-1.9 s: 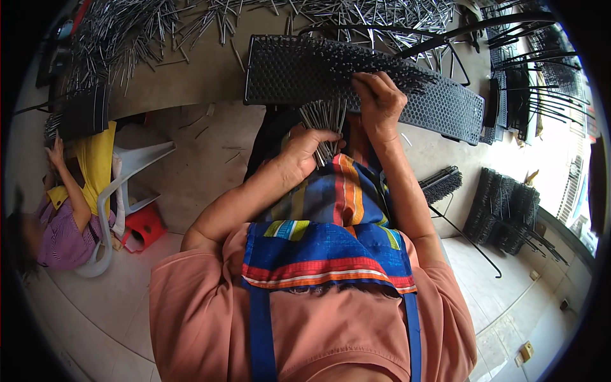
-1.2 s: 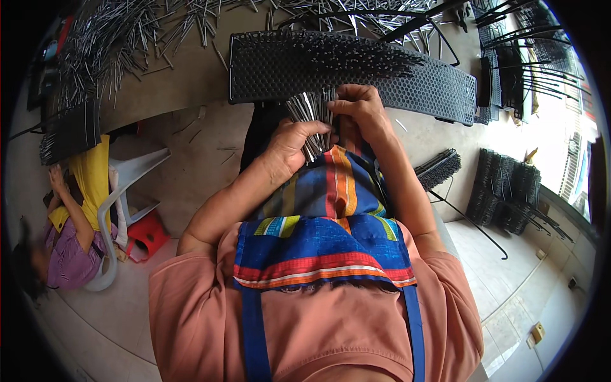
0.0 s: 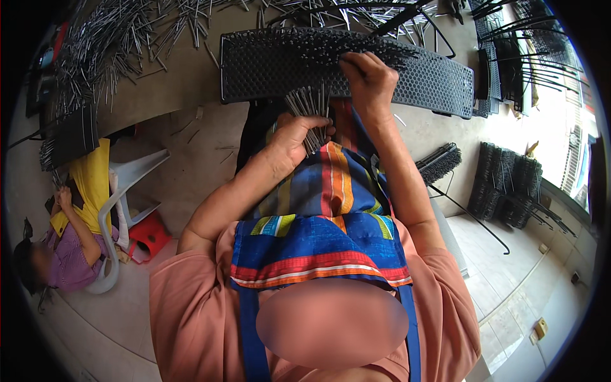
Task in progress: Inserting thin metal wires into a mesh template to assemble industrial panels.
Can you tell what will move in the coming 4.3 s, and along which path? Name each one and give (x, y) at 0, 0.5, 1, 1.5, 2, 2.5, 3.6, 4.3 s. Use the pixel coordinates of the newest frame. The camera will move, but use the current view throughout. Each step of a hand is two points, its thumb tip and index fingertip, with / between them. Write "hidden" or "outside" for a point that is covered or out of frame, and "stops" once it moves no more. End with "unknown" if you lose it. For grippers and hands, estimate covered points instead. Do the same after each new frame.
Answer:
bundle of thin metal wires: (310, 113) (311, 113) (313, 116) (315, 113) (316, 114) (321, 117) (318, 115) (307, 128)
left hand: (327, 123)/(325, 113) (331, 122)/(329, 110) (330, 126)/(328, 116) (331, 125)/(332, 113) (331, 122)/(334, 110) (335, 130)/(335, 117) (333, 127)/(334, 116) (319, 140)/(323, 125)
right hand: (346, 63)/(346, 56) (348, 75)/(351, 66) (369, 71)/(368, 70) (354, 72)/(358, 61) (355, 91)/(357, 96) (377, 69)/(379, 66) (366, 73)/(369, 67) (354, 104)/(354, 110)

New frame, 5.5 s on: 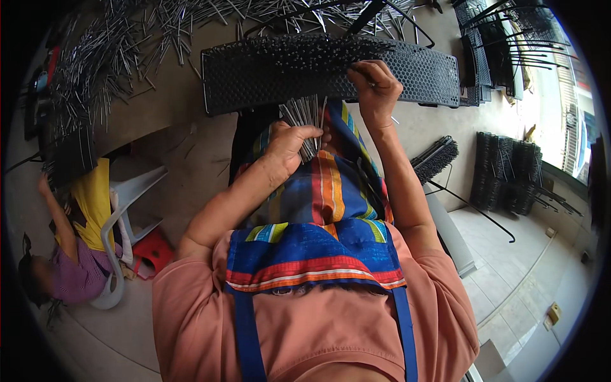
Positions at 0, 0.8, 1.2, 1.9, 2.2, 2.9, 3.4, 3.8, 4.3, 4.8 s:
bundle of thin metal wires: (305, 120) (316, 116) (309, 120) (319, 122) (318, 122) (313, 123) (275, 123) (277, 120) (275, 118) (279, 126)
left hand: (320, 131)/(322, 119) (330, 128)/(332, 111) (326, 129)/(326, 122) (331, 137)/(334, 125) (330, 137)/(332, 125) (329, 132)/(330, 120) (292, 128)/(292, 124) (292, 125)/(292, 121) (291, 123)/(293, 120) (296, 130)/(297, 123)
right hand: (354, 71)/(357, 66) (341, 96)/(342, 92) (388, 75)/(388, 74) (378, 68)/(379, 65) (366, 74)/(367, 70) (331, 111)/(334, 113) (309, 69)/(310, 64) (299, 73)/(298, 65) (283, 79)/(287, 71) (331, 68)/(332, 66)

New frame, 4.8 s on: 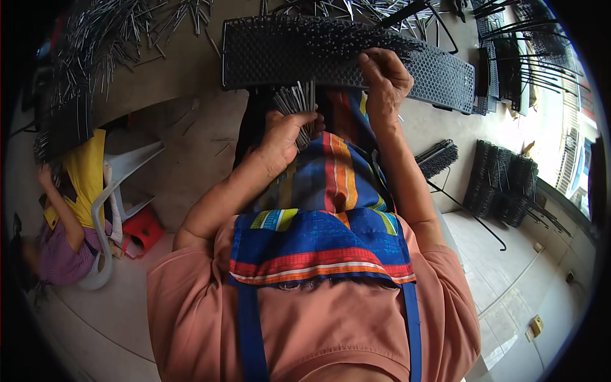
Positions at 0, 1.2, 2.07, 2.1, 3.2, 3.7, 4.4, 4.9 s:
bundle of thin metal wires: (297, 108) (300, 101) (310, 104) (311, 105) (318, 102) (296, 113) (212, 97) (212, 84)
left hand: (315, 115)/(316, 107) (315, 112)/(317, 100) (327, 112)/(328, 107) (327, 113)/(328, 107) (339, 111)/(340, 98) (313, 114)/(314, 109) (226, 85)/(223, 79) (226, 76)/(223, 73)
right hand: (363, 57)/(365, 55) (332, 58)/(334, 52) (362, 62)/(364, 57) (361, 63)/(363, 57) (360, 85)/(361, 90) (372, 63)/(377, 61) (363, 60)/(363, 55) (308, 127)/(309, 111)

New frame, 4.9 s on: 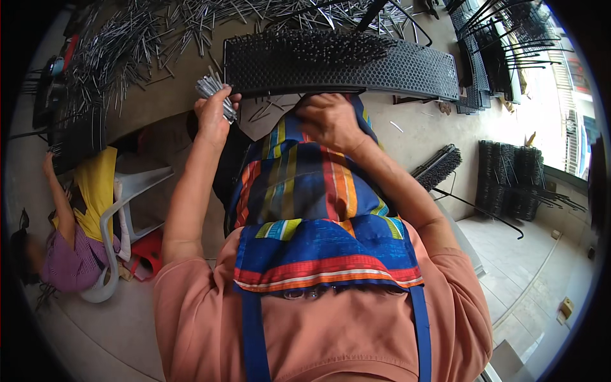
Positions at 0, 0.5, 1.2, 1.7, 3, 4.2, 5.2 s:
bundle of thin metal wires: (217, 95) (216, 98) (217, 107) (223, 100) (246, 101) (263, 107) (247, 115)
left hand: (229, 88)/(226, 86) (227, 87)/(224, 86) (231, 103)/(231, 103) (234, 92)/(229, 90) (262, 100)/(260, 98) (278, 108)/(283, 102) (260, 113)/(260, 106)
right hand: (303, 127)/(303, 112) (299, 155)/(296, 147) (300, 161)/(298, 160) (304, 113)/(305, 105) (347, 83)/(340, 97) (281, 95)/(286, 101) (268, 49)/(267, 43)

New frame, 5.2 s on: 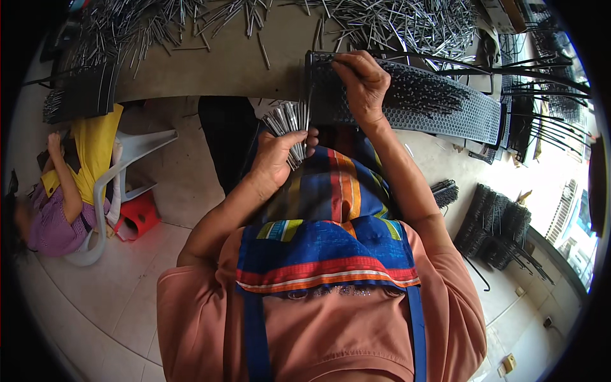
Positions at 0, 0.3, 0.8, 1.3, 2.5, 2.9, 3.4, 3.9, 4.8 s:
bundle of thin metal wires: (289, 129) (291, 120) (290, 109) (310, 109) (308, 115) (308, 111) (315, 110) (309, 112) (306, 114)
left hand: (305, 133)/(306, 123) (309, 126)/(311, 117) (306, 117)/(307, 106) (327, 115)/(328, 107) (323, 124)/(325, 112) (323, 119)/(324, 107) (334, 117)/(336, 107) (326, 116)/(328, 108) (323, 119)/(328, 110)
right hand: (336, 66)/(338, 59) (325, 61)/(327, 54) (331, 67)/(332, 61) (333, 84)/(335, 87) (347, 64)/(348, 57) (340, 59)/(342, 50) (336, 95)/(337, 98) (361, 65)/(364, 58) (381, 78)/(382, 78)

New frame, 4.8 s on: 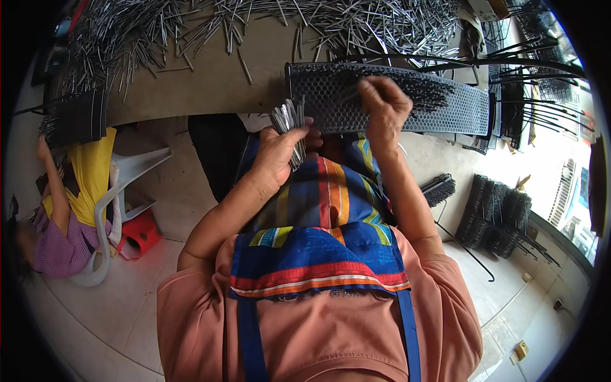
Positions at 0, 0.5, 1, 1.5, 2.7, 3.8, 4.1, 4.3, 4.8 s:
bundle of thin metal wires: (290, 127) (292, 135) (294, 123) (290, 131) (285, 144) (288, 150) (288, 145) (288, 137) (290, 124)
left hand: (306, 130)/(311, 121) (307, 141)/(309, 133) (310, 128)/(312, 119) (310, 134)/(311, 124) (298, 149)/(301, 140) (300, 156)/(305, 146) (301, 155)/(304, 144) (303, 143)/(304, 133) (307, 132)/(308, 123)
right hand: (360, 84)/(361, 84) (352, 74)/(353, 68) (344, 69)/(345, 65) (323, 107)/(326, 109) (318, 77)/(317, 70) (339, 76)/(337, 75) (337, 73)/(336, 68) (335, 74)/(335, 70) (325, 74)/(325, 66)

